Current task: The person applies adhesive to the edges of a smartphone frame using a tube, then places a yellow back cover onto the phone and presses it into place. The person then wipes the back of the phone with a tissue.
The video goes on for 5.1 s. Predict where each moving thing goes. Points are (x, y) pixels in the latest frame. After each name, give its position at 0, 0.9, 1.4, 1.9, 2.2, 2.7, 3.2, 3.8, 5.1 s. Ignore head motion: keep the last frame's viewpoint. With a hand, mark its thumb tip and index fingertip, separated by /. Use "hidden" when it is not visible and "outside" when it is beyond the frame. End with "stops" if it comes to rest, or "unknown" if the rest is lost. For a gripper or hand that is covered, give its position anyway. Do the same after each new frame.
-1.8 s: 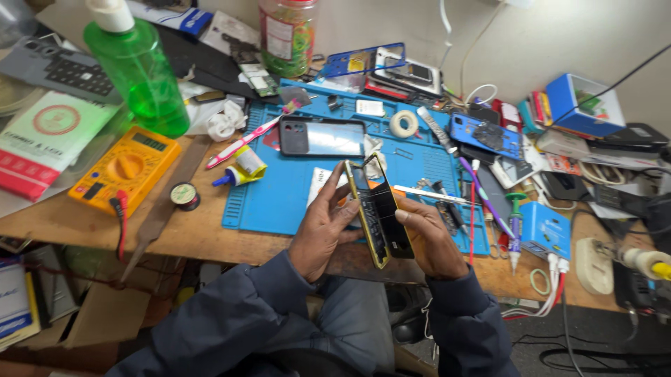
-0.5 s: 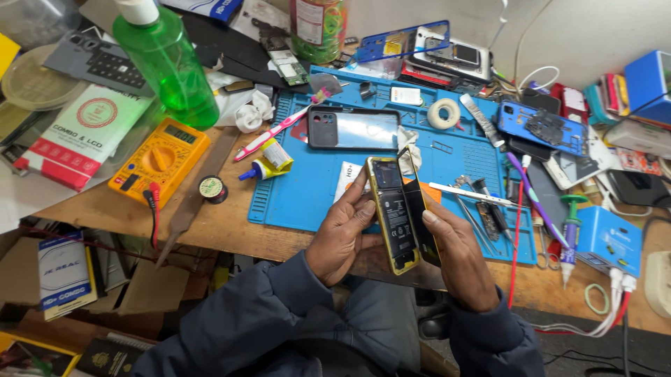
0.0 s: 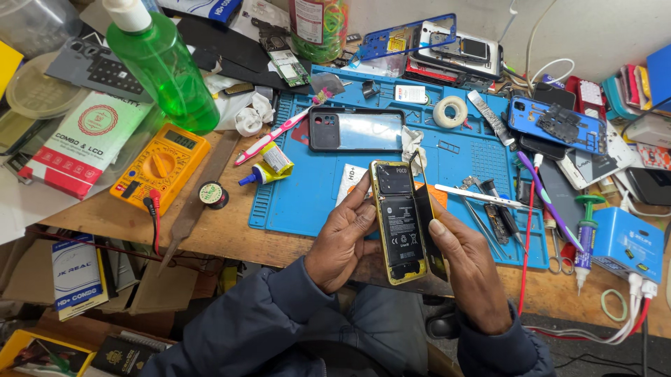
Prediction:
yellow-framed smartphone body: (398, 222) (387, 224) (395, 222) (399, 221) (395, 202) (386, 199) (400, 189) (408, 192) (398, 226)
yellow phone back cover: (430, 225) (403, 211) (399, 220) (399, 223) (394, 206) (387, 204) (400, 194) (410, 196) (400, 232)
left hand: (373, 205)/(374, 169) (373, 206)/(375, 170) (373, 207)/(377, 170) (377, 208)/(378, 175) (369, 191)/(372, 161) (364, 186)/(373, 156) (383, 237)/(381, 180) (384, 229)/(392, 201) (383, 211)/(394, 202)
right hand: (434, 223)/(419, 194) (396, 232)/(406, 196) (379, 244)/(393, 202) (422, 222)/(423, 197) (433, 225)/(410, 212) (418, 235)/(407, 207) (417, 240)/(419, 201) (425, 232)/(422, 211) (422, 227)/(422, 206)

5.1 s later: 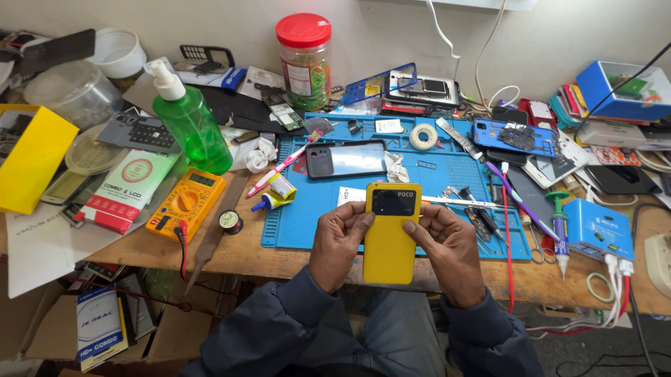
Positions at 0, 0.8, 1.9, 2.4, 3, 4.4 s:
yellow-framed smartphone body: (391, 232) (393, 232) (381, 219) (381, 229) stops
yellow phone back cover: (391, 232) (391, 232) (378, 214) (379, 209) (396, 187) (390, 181)
left hand: (373, 215)/(382, 208) (374, 232)/(375, 204) (348, 231)/(357, 197) (354, 222)/(358, 207) (370, 158)/(378, 166) (359, 149)/(375, 156)
right hand: (408, 226)/(407, 210) (404, 223)/(416, 200) (396, 237)/(387, 215) (405, 229)/(391, 209) (409, 168)/(402, 169) (400, 169)/(395, 156)

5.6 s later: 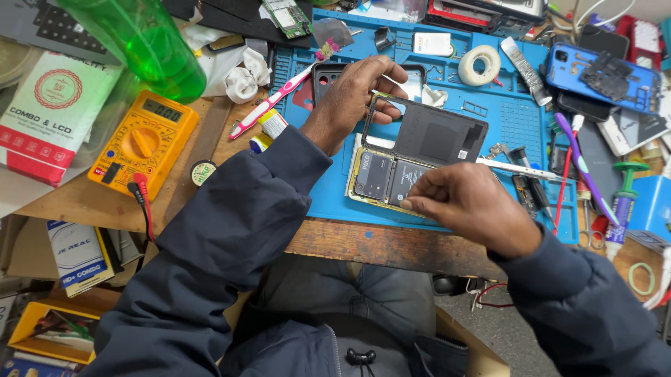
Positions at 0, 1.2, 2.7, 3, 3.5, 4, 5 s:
yellow-framed smartphone body: (390, 182) (390, 182) (399, 177) (402, 178) (403, 174) (363, 192) (367, 159)
yellow phone back cover: (426, 132) (422, 128) (399, 185) (403, 186) (404, 184) (366, 213) (371, 175)
crumpled white tissue: (433, 96) (433, 96) (433, 96) (433, 96) (433, 96) (433, 96) (403, 213)
left hand: (379, 58)/(403, 80) (377, 64)/(401, 80) (348, 200)/(367, 168) (351, 197)/(370, 155) (354, 194)/(371, 148) (364, 226)/(368, 195) (347, 168)/(368, 142)
right hand: (404, 206)/(417, 206) (389, 202)/(422, 204) (425, 226)/(409, 201) (423, 224)/(426, 195) (422, 222)/(423, 175) (387, 263)/(418, 215) (404, 216)/(400, 202)

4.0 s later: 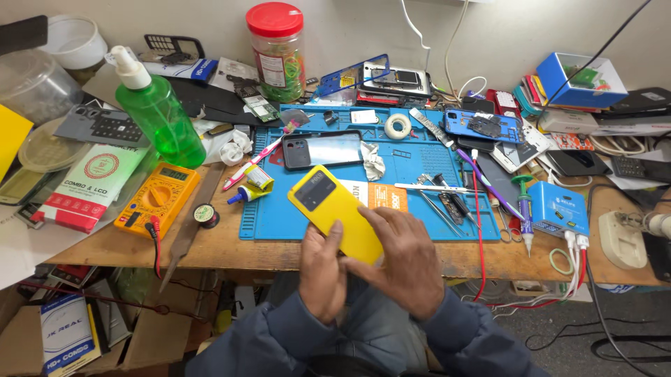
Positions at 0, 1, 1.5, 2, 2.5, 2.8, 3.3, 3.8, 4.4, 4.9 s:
yellow-framed smartphone body: (338, 216) (336, 188) (346, 198) (324, 183) (331, 183) (345, 188) (366, 190) (370, 198) (384, 213) (371, 194)
yellow phone back cover: (338, 216) (336, 187) (347, 198) (324, 183) (330, 183) (344, 188) (366, 190) (370, 198) (385, 213) (372, 194)
crumpled white tissue: (372, 160) (368, 224) (373, 211) (390, 171) (390, 171) (390, 171) hidden hidden hidden (405, 173)
left hand: (337, 224)/(338, 207) (320, 183)/(332, 168) (346, 198)/(347, 179) (288, 174)/(324, 152) (320, 184)/(332, 158) (347, 195)/(346, 163) (353, 180)/(357, 159) (353, 160)/(364, 158) (364, 180)/(371, 159) (357, 185)/(365, 171)
right hand: (358, 252)/(371, 208) (366, 221)/(363, 214) (373, 202)/(375, 212) (392, 203)/(408, 170) (340, 234)/(360, 185) (365, 207)/(361, 190) (394, 168)/(394, 151) (400, 165)/(397, 157) (408, 161)/(398, 157) (416, 166)/(408, 160)

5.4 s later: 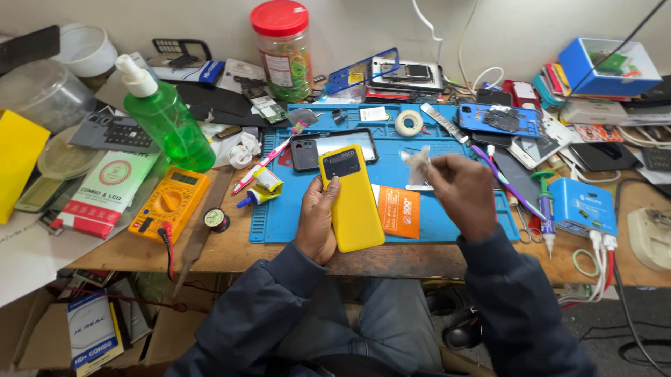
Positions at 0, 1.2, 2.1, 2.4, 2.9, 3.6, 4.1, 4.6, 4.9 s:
yellow-framed smartphone body: (352, 198) (344, 180) (347, 189) (348, 188) (344, 200) (346, 197) (350, 177) (374, 182) (350, 176)
yellow phone back cover: (352, 198) (345, 180) (349, 184) (349, 186) (344, 200) (346, 197) (348, 177) (374, 183) (350, 176)
crumpled white tissue: (416, 162) (399, 207) hidden hidden hidden (396, 162) (418, 186) stops
left hand: (336, 179)/(344, 172) (309, 176)/(349, 157) (290, 193)/(344, 160) (290, 192)/(344, 160) (308, 196)/(351, 167) (332, 189)/(354, 181) (341, 158)/(357, 157) (362, 172)/(371, 170) (342, 165)/(352, 163)
right hand: (417, 176)/(418, 173) (389, 219)/(391, 211) (320, 257)/(334, 196) (315, 273)/(331, 205) (312, 225)/(330, 159) (408, 153)/(408, 132) outside (421, 42)/(415, 33) (255, 53)/(294, 23)

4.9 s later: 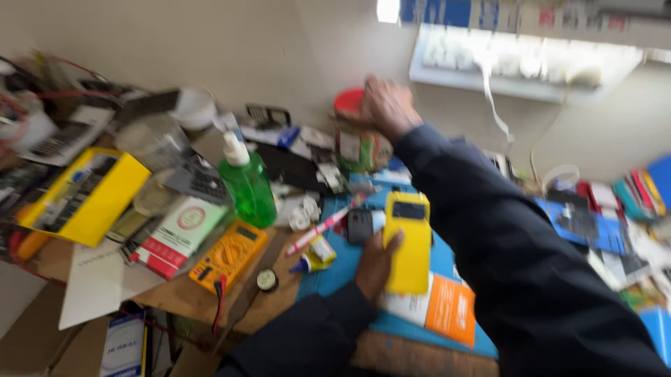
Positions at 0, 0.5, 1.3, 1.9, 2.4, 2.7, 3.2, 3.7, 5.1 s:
yellow-framed smartphone body: (407, 243) (368, 214) (331, 134) (337, 136) (341, 140) (317, 134) (423, 267) (443, 305) hidden
yellow phone back cover: (407, 243) (368, 214) (331, 134) (337, 136) (341, 139) (317, 134) (423, 266) (421, 297) hidden
clear plastic jar of rubber bands: (361, 143) (345, 134) (367, 133) (370, 144) (373, 137) (377, 127) (556, 246) (585, 329) (395, 271)
red jar lid: (351, 103) (350, 96) (356, 100) (355, 104) (369, 109) (374, 109) (609, 209) (670, 280) (572, 306)
left hand: (401, 230)/(409, 227) (352, 205)/(359, 192) (314, 133)/(322, 123) (317, 135)/(334, 124) (324, 138)/(338, 129) (301, 133)/(313, 125) (425, 259)/(424, 245) outside/(527, 240) (400, 329)/(403, 238)
right hand: (333, 114)/(372, 90) (344, 101)/(365, 60) (349, 124)/(353, 77) (344, 111)/(375, 98) (383, 131)/(348, 95) (369, 139)/(366, 99) (582, 251)/(577, 171) (647, 310)/(642, 220) (427, 298)/(396, 273)

